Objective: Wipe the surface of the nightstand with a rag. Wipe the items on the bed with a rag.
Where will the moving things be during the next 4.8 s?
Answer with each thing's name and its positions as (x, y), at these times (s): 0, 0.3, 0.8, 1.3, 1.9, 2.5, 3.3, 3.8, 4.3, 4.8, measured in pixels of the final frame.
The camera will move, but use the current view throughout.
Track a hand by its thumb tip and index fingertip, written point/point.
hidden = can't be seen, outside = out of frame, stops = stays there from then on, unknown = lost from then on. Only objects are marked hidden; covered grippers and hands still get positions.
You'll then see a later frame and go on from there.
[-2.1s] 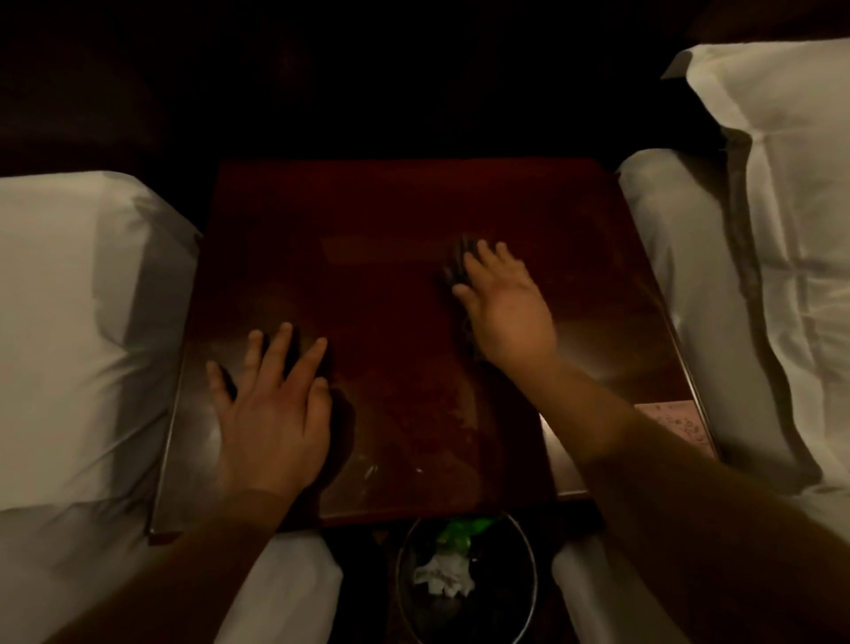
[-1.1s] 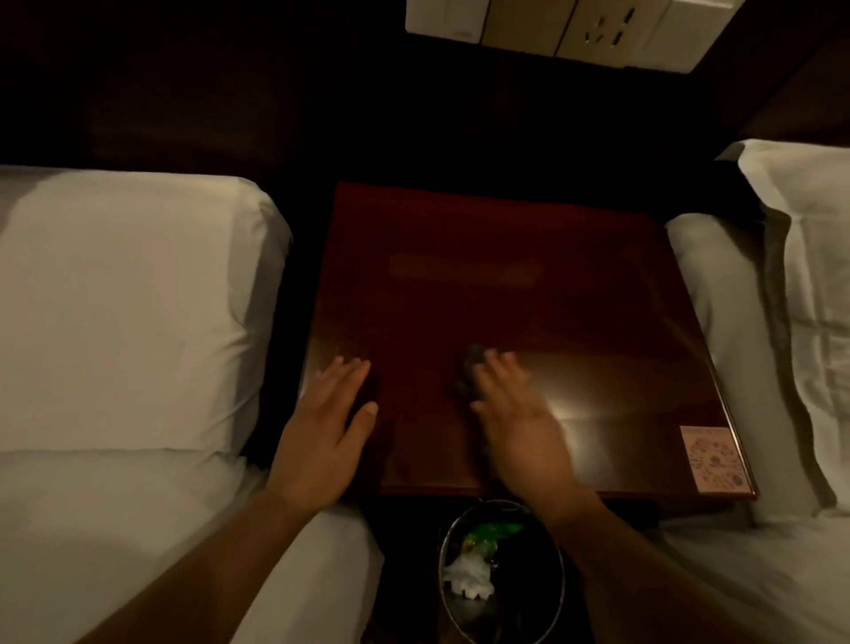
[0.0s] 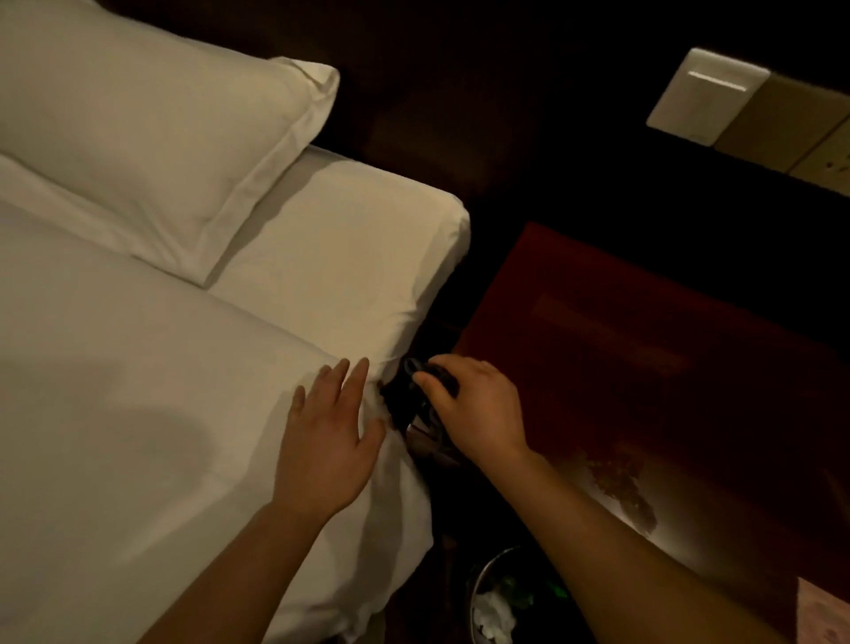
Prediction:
dark gray rag: (428, 396) (380, 393) (112, 500) outside outside outside outside outside outside outside
left hand: (375, 410)/(359, 357) (289, 434)/(265, 379) outside outside outside outside outside outside outside outside
right hand: (420, 373)/(428, 362) (365, 357)/(366, 358) (71, 462)/(78, 456) outside outside outside outside outside outside outside

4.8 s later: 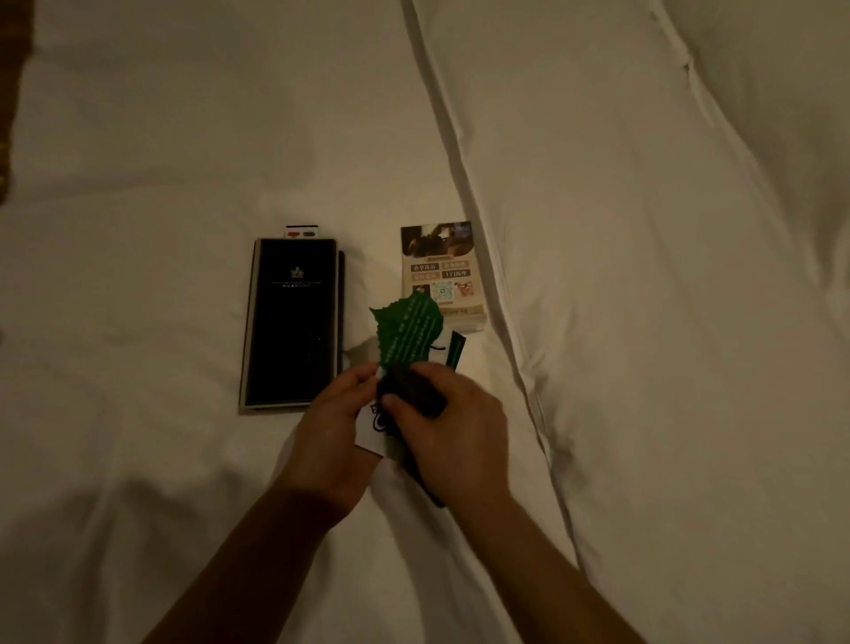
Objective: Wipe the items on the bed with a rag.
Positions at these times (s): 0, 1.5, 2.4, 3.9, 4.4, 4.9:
dark gray rag: (412, 406) (445, 388) (437, 395) (474, 415) (412, 501) (414, 434)
white card with green leaf: (406, 361) (392, 425) (393, 404) (395, 436) (312, 425) (142, 429)
left hand: (376, 380)/(396, 362) (389, 398)/(429, 408) (371, 373)/(418, 371) (358, 396)/(396, 404) (266, 418)/(290, 419) (111, 456)/(96, 454)
right hand: (392, 389)/(407, 359) (436, 354)/(444, 334) (420, 362)/(422, 351) (466, 392)/(471, 378) (401, 462)/(400, 469) (405, 400)/(403, 402)

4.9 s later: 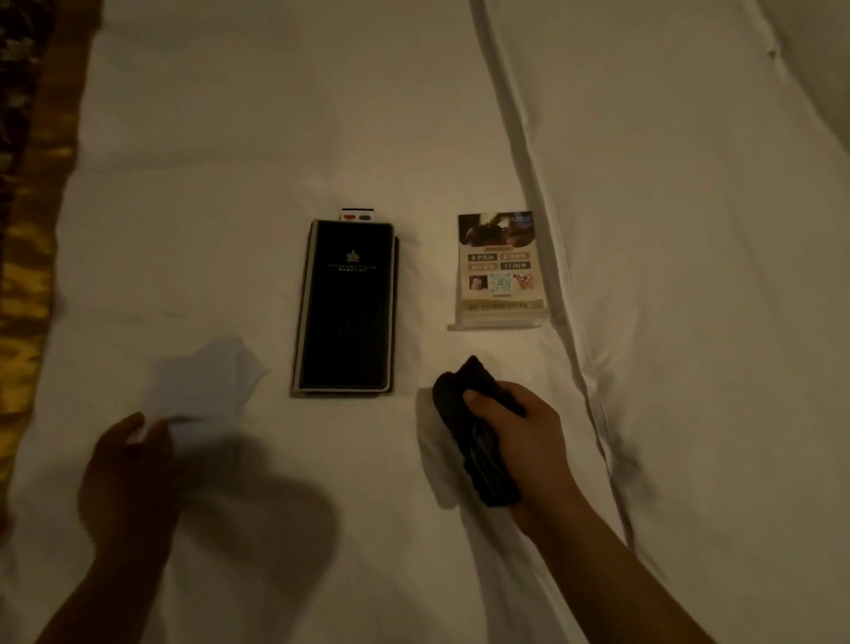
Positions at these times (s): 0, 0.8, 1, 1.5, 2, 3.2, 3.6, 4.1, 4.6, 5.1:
dark gray rag: (475, 430) (446, 381) (405, 395) (393, 415) (402, 340) (503, 440) (466, 486) (474, 417) (483, 356) (515, 459)
black folder with pale trim: (348, 305) (364, 300) (368, 323) (407, 389) (433, 436) (415, 408) (415, 416) (414, 427) (413, 440) (386, 392)
left hand: (169, 430)/(154, 426) (364, 310)/(349, 298) (367, 324)/(367, 308) (360, 362)/(414, 380) (393, 404)/(420, 404) (365, 399)/(406, 405) unknown
right hand: (467, 394)/(464, 396) (439, 342)/(438, 338) (381, 370)/(380, 347) (381, 384)/(375, 357) (388, 336)/(387, 321) (477, 394)/(465, 387) (437, 431)/(439, 409) (448, 375)/(457, 375) (468, 317)/(476, 325) (495, 415)/(508, 396)

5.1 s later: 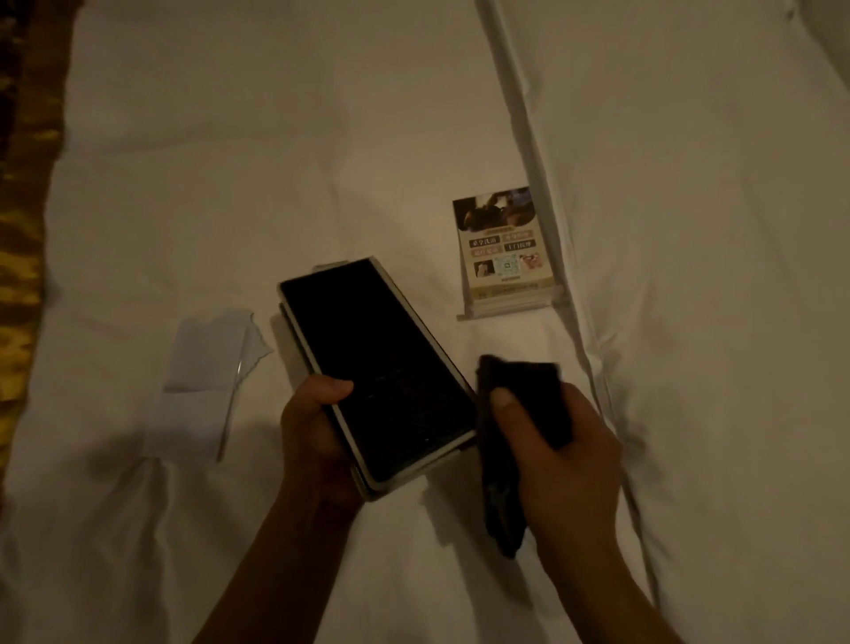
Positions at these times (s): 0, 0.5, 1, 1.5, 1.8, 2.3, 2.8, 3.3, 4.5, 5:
dark gray rag: (514, 438) (512, 346) (474, 470) (558, 383) (593, 372) (606, 351) (530, 324) (524, 400) (594, 402) (587, 418)
black folder with pale trim: (380, 372) (366, 385) (354, 396) (324, 382) stops
acrylic advertising sign stand: (505, 252) (505, 252) (505, 252) (505, 252) (508, 249) (500, 281) (527, 352) (548, 331) (558, 364) (531, 337)
right hand: (494, 393)/(507, 373) (503, 296)/(497, 288) (448, 410)/(443, 420) (538, 328)/(536, 329) (575, 317)/(574, 315) (584, 306)/(597, 287) (516, 297)/(517, 268) (479, 393)/(462, 367) (571, 352)/(581, 337) (554, 369)/(558, 368)

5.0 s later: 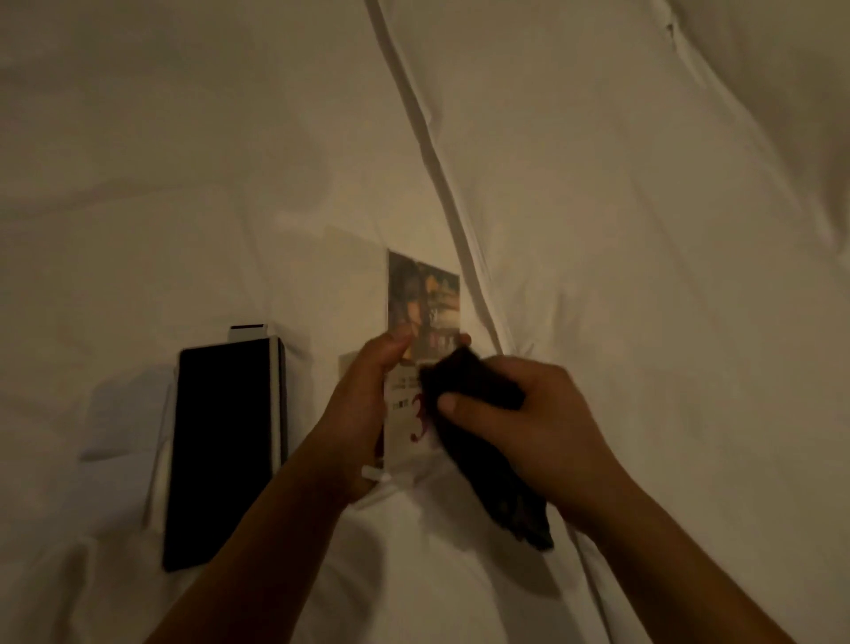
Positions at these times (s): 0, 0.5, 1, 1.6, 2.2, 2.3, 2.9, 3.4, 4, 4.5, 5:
dark gray rag: (481, 441) (502, 432) (480, 408) (559, 388) (613, 401) (647, 412) hidden hidden hidden hidden hidden
acrylic advertising sign stand: (421, 365) (378, 353) (407, 350) (466, 388) (490, 425) (491, 407) hidden hidden hidden hidden outside
left hand: (418, 334)/(471, 340) (348, 308)/(413, 309) (378, 329)/(457, 333) (416, 342)/(449, 345) (450, 361)/(481, 391) (440, 345)/(475, 365) unknown
right hand: (446, 395)/(451, 393) (478, 380)/(478, 372) (463, 408)/(466, 367) (538, 344)/(535, 331) (590, 338)/(589, 333) (609, 352)/(609, 348) unknown

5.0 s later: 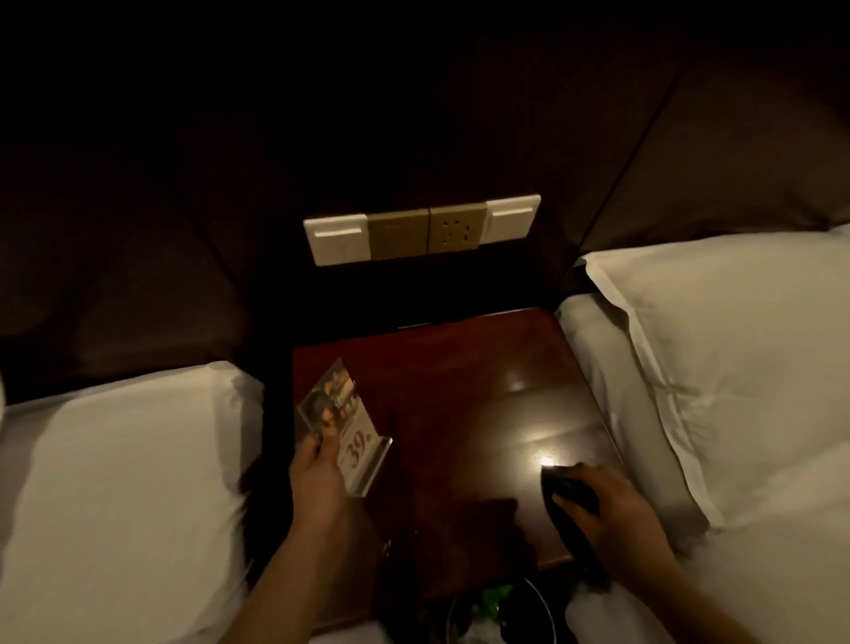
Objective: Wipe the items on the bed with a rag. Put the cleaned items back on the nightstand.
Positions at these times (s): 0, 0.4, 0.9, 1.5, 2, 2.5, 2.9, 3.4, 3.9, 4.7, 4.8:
dark gray rag: (571, 518) (626, 517) (603, 498) (642, 531) (642, 531) (642, 531) hidden hidden hidden hidden hidden
acrylic advertising sign stand: (345, 429) (381, 397) (384, 404) (382, 409) (382, 409) (382, 409) (382, 409) hidden hidden hidden hidden
left hand: (332, 425)/(343, 424) (374, 411)/(380, 405) (390, 456)/(371, 415) (387, 557)/(346, 483) outside unknown
right hand: (557, 509)/(559, 486) (626, 502)/(620, 481) (610, 501)/(621, 464) (569, 532)/(571, 478) outside/(517, 555) unknown

